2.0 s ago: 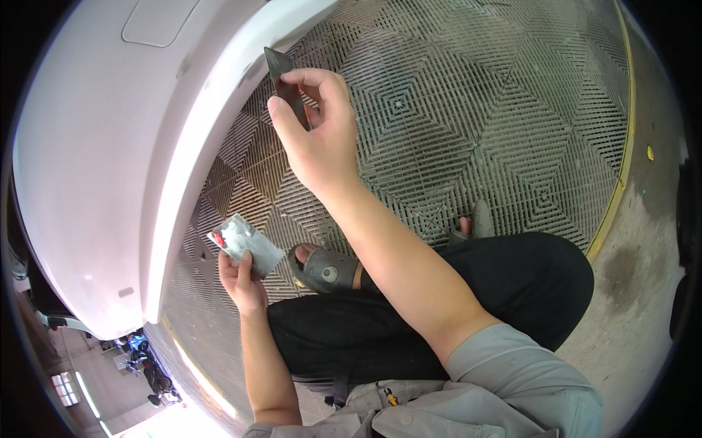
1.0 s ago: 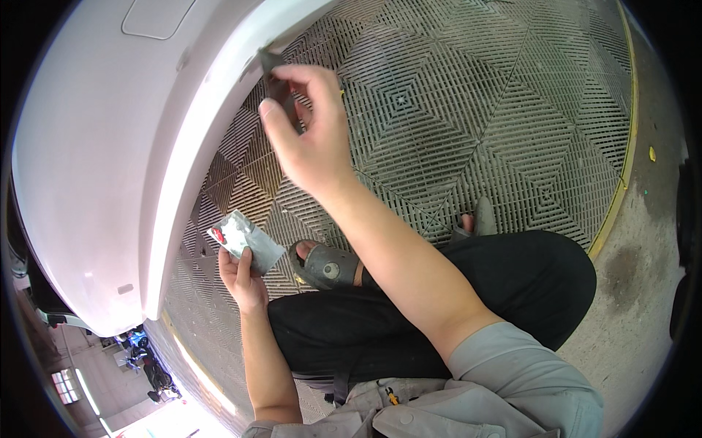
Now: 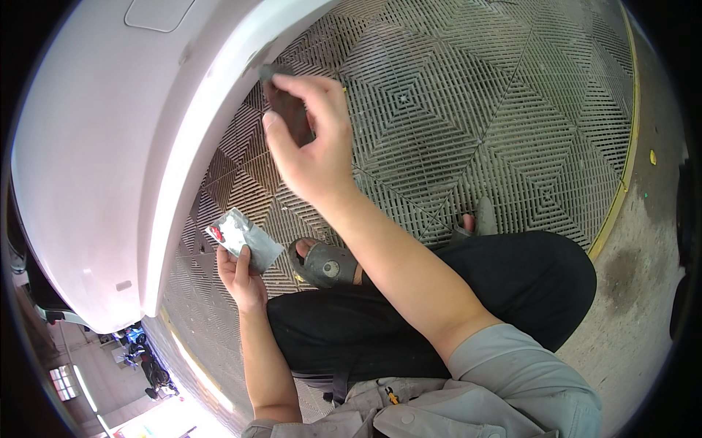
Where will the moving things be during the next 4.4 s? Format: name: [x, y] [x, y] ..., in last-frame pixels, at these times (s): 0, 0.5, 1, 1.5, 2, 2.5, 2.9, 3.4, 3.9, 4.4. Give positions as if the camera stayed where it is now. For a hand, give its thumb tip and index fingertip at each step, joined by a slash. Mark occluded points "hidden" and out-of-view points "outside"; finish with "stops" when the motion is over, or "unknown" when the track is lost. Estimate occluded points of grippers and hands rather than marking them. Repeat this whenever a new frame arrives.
metal putty scraper: [288, 107] [260, 138] [292, 112] stops
left hand: [244, 248]/[232, 231] [244, 247]/[233, 231] [246, 247]/[235, 231] [247, 247]/[236, 230] [259, 245]/[247, 230] stops
right hand: [269, 121]/[279, 86] [250, 150]/[255, 115] [278, 127]/[285, 96] [278, 125]/[287, 95] [277, 124]/[285, 97] [278, 124]/[287, 96] [278, 124]/[288, 97] [279, 123]/[289, 96] [277, 127]/[286, 101] [277, 127]/[286, 102]

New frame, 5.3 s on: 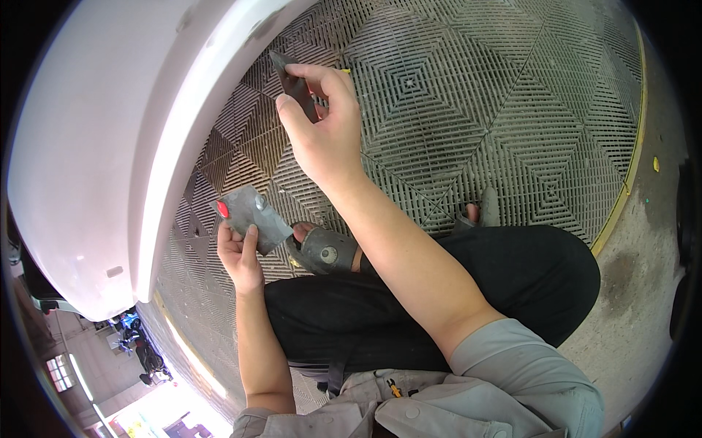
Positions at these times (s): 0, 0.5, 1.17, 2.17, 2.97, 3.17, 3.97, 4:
metal mixing plate with red hardener: [253, 219] [253, 219] [253, 219] [258, 220] [256, 219] [256, 220] [270, 219] [270, 219]
left hand: [252, 228]/[240, 210] [251, 228]/[239, 210] [251, 228]/[239, 210] [258, 228]/[245, 210] [256, 228]/[243, 210] [256, 228]/[243, 209] [269, 227]/[260, 214] [269, 227]/[260, 213]

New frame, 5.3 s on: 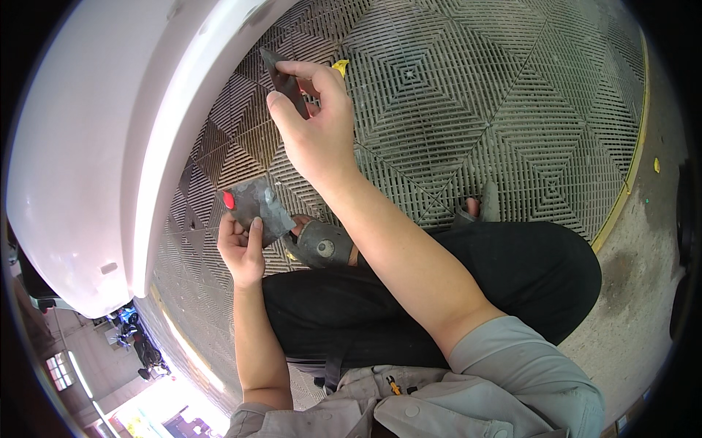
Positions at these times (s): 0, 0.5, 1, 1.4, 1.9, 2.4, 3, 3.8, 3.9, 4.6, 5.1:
metal putty scraper: [285, 85] [284, 86] [283, 86] [284, 86] [284, 86] [284, 86] [284, 87] [291, 88] [293, 89] [300, 139] [312, 175]
left hand: [257, 220]/[246, 205] [257, 220]/[246, 204] [260, 220]/[250, 206] [259, 221]/[249, 208] [258, 221]/[248, 206] [256, 222]/[245, 204] [255, 221]/[245, 205] [255, 221]/[243, 203] [256, 220]/[244, 203] [251, 234]/[240, 214] [259, 233]/[254, 208]
right hand: [273, 99]/[280, 74] [272, 100]/[281, 76] [270, 101]/[279, 75] [269, 100]/[279, 76] [270, 99]/[278, 75] [270, 100]/[278, 76] [270, 101]/[278, 77] [278, 103]/[287, 77] [279, 104]/[288, 78] [295, 154]/[293, 128] [297, 179]/[285, 137]

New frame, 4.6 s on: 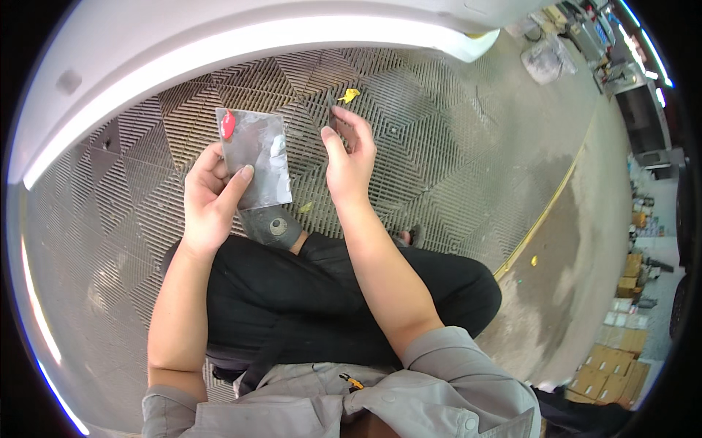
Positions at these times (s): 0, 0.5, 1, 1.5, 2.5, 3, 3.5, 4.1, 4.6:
metal putty scraper: [333, 123] [368, 152] [340, 182] [369, 186] [334, 202] [328, 185] [359, 177] [386, 204] [379, 196]
metal mixing plate with red hardener: [256, 159] [275, 158] [266, 158] [259, 154] [269, 162] [270, 171] [269, 164] [278, 178] [317, 167]
left hand: [249, 170]/[248, 145] [277, 171]/[276, 148] [270, 166]/[269, 146] [265, 164]/[263, 145] [278, 177]/[278, 168] [276, 176]/[275, 167] [279, 174]/[274, 159] [275, 180]/[279, 173] [313, 176]/[316, 155]
right hand: [322, 130]/[333, 111] [368, 147]/[352, 114] [337, 203]/[318, 165] [378, 160]/[358, 171] [336, 182]/[341, 201] [333, 195]/[326, 175] [361, 182]/[363, 178] [389, 184]/[388, 198] [368, 167]/[368, 207]

